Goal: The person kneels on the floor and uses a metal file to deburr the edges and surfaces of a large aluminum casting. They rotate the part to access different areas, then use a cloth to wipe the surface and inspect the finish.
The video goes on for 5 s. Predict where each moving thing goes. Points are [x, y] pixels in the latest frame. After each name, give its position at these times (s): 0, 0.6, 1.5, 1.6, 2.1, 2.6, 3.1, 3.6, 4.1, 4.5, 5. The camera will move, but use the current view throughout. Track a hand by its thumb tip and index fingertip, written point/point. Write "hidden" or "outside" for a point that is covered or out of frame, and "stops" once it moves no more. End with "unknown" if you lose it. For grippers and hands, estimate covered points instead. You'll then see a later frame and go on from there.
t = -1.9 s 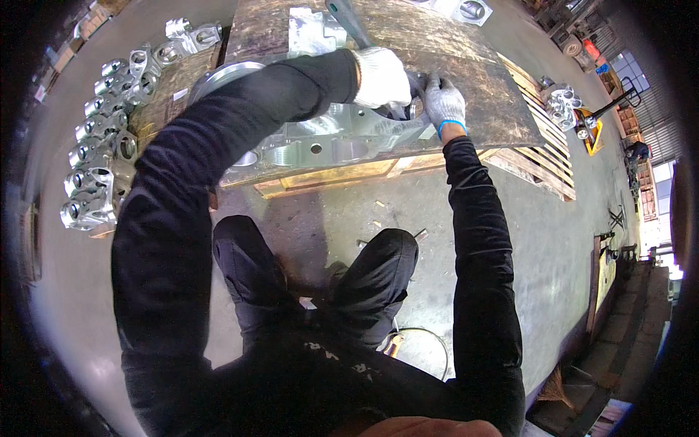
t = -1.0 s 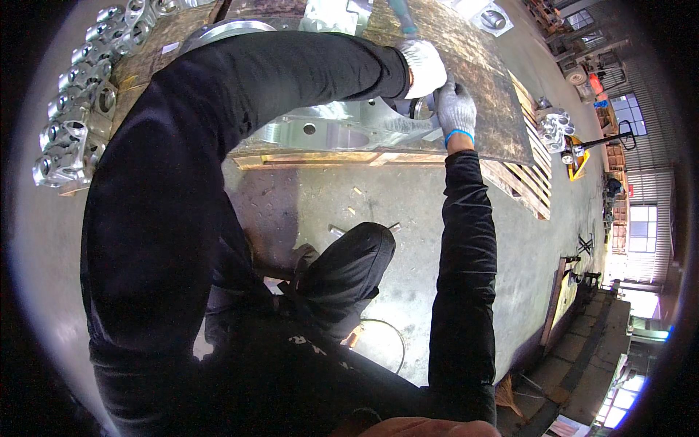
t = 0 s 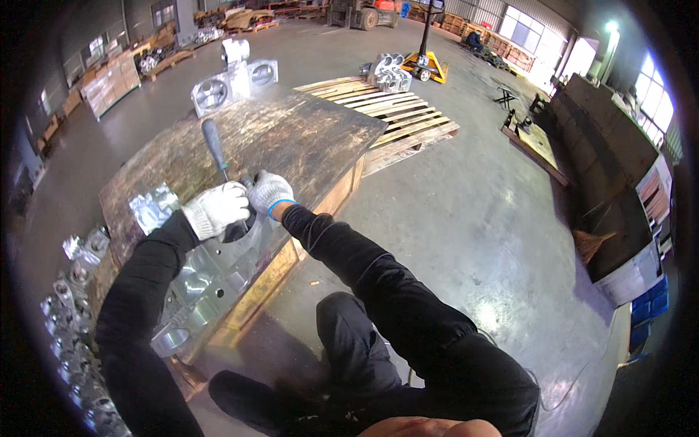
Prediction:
large aluminum casting: [197, 273] [183, 276] [177, 283] [174, 277] stops
metal file with dark handle: [222, 166] [131, 155] [167, 246] [172, 232] [152, 234] [139, 250] [124, 265] [122, 272] [115, 287] [115, 285] [117, 303]
left hand: [235, 221]/[240, 217] [125, 157]/[131, 153] [163, 297]/[168, 311] [165, 298]/[170, 310] [167, 299]/[171, 308] [165, 300]/[171, 308] [173, 301]/[171, 299] [173, 297]/[168, 296] [173, 296]/[177, 306] stops
right hand: [244, 179]/[259, 183] [209, 201]/[217, 171] [189, 242]/[180, 234] [183, 232]/[177, 225] [160, 241]/[158, 227] [144, 257]/[139, 247] [128, 267]/[126, 256] [123, 274]/[122, 262] [120, 286]/[116, 273] [121, 279]/[120, 276] [125, 294]/[119, 293]

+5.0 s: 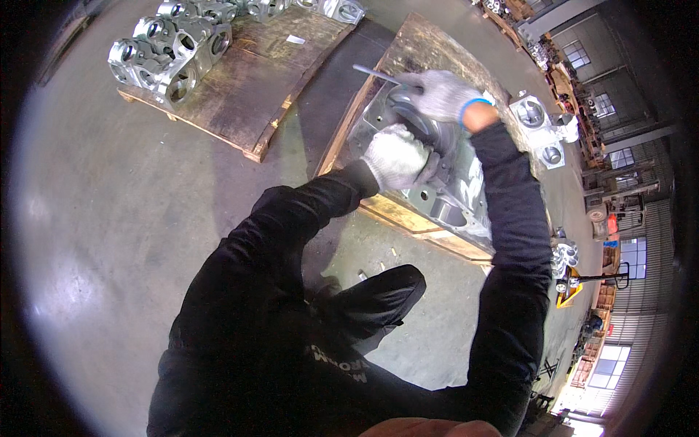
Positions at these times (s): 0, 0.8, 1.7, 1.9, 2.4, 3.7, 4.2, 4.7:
large aluminum casting: [448, 158] [447, 173] [446, 181] [451, 194] [446, 158] [458, 151] [435, 158] [453, 148]
metal file with dark handle: [391, 80] [384, 107] [380, 118] [368, 117] [434, 184] [388, 101] [401, 102] [380, 85]
left hand: [432, 160]/[418, 159] [432, 160]/[422, 154] [428, 167]/[426, 150] [433, 167]/[429, 148] [369, 132]/[352, 111] [390, 124]/[363, 107] stops
right hand: [413, 96]/[400, 82] [415, 124]/[396, 106] [414, 145]/[402, 120] [402, 145]/[390, 120] [440, 229]/[445, 211] [405, 134]/[399, 110] [415, 123]/[410, 113] [388, 110]/[389, 102]

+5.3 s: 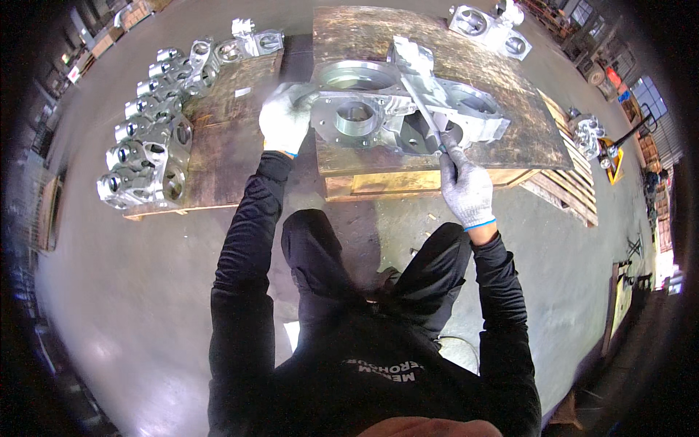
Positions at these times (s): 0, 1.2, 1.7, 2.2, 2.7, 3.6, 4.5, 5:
large aluminum casting: [402, 104] [408, 110] [404, 110] [412, 110] [409, 109] [421, 121] [416, 126] [414, 119]
metal file with dark handle: [428, 118] [402, 141] [386, 193] [409, 142] [417, 190] [502, 154] [485, 144] [463, 142]
left hand: [315, 95]/[313, 86] [370, 79]/[354, 86] [367, 74]/[349, 86] [367, 76]/[351, 83] [365, 78]/[344, 88] [351, 99]/[344, 104] [361, 105]/[342, 115] [364, 105]/[343, 113]
right hand: [446, 161]/[445, 141] [407, 185]/[410, 161] [394, 228]/[396, 204] [418, 184]/[420, 160] [423, 228]/[428, 205] [498, 177]/[505, 158] [484, 177]/[489, 157] [458, 179]/[468, 153]

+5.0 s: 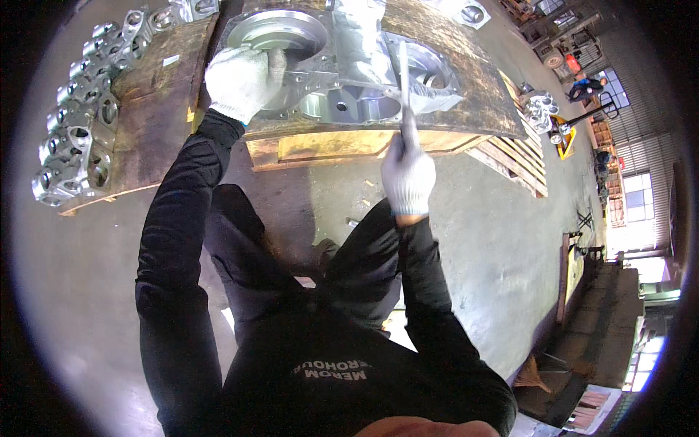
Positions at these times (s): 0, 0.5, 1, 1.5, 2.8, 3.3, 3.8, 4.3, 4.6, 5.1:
metal file with dark handle: [405, 96] [397, 89] [371, 81] [360, 122] hidden [230, 112] [230, 112] [265, 169] [437, 146] [461, 91]
left hand: [283, 53]/[259, 65] [281, 52]/[255, 71] [284, 30]/[260, 52] [275, 52]/[279, 33] [289, 62]/[275, 50] [290, 58]/[274, 51] [300, 52]/[292, 46] [296, 54]/[278, 44] [289, 48]/[273, 42] [267, 42]/[253, 46]
right hand: [398, 139]/[411, 109] [393, 131]/[409, 100] [367, 123]/[378, 82] [358, 169]/[363, 141] [247, 104]/[241, 113] [241, 118]/[229, 120] [240, 113]/[242, 120] [290, 204]/[271, 210] [428, 173]/[434, 163] [444, 114]/[454, 102]

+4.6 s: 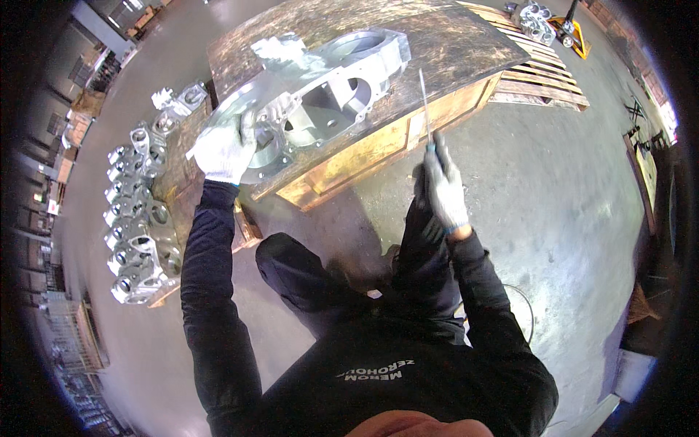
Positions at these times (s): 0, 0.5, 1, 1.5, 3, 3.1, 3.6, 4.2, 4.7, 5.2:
metal file with dark handle: [427, 120] [415, 57] [413, 101] [414, 114] [400, 103] [400, 92] [404, 105] [402, 109] [400, 90] [408, 84]
left hand: [250, 116]/[239, 117] [232, 121]/[227, 129] [226, 129]/[221, 132] [237, 105]/[231, 114] [235, 112]/[231, 120] [236, 111]/[232, 117] [234, 116]/[229, 115] [231, 109]/[232, 119] [232, 113]/[227, 118] [245, 103]/[239, 102]
right hand: [429, 151]/[436, 136] [412, 88]/[417, 70] [412, 127]/[417, 110] [423, 145]/[418, 142] [407, 119]/[399, 124] [409, 116]/[403, 120] [411, 126]/[409, 136] [410, 129]/[406, 139] [408, 116]/[401, 128] [413, 107]/[412, 126]

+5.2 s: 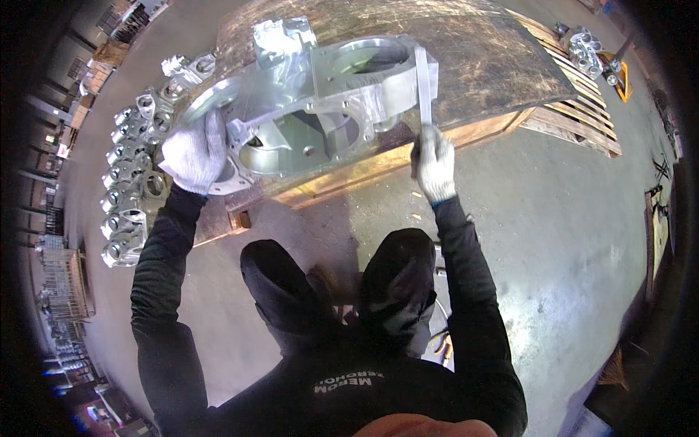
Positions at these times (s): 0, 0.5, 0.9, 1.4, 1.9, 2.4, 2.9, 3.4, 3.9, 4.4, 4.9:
large aluminum casting: [295, 107] [300, 100] [293, 108] [287, 106] [259, 132] stops
metal file with dark handle: [425, 104] [468, 104] [426, 73] [413, 135] [348, 191] [351, 174] [349, 168] [358, 169] [353, 175] [350, 175] [347, 176]
left hand: [215, 113]/[211, 109] [233, 106]/[226, 103] [236, 99]/[235, 111] [233, 116]/[218, 97] [261, 194]/[242, 173] [351, 155]/[372, 179] [351, 149]/[375, 176] [308, 182]/[324, 192] [149, 298]/[120, 276] [226, 313]/[195, 286] [199, 275]/[169, 245]
right hand: [426, 134]/[419, 157] [455, 168]/[475, 132] [437, 120]/[441, 89] [419, 185]/[425, 149] [375, 221]/[372, 197] [372, 208]/[365, 185] [375, 208]/[370, 185] [382, 196]/[377, 174] [378, 211]/[377, 190] [378, 214]/[366, 187] [374, 215]/[358, 187]

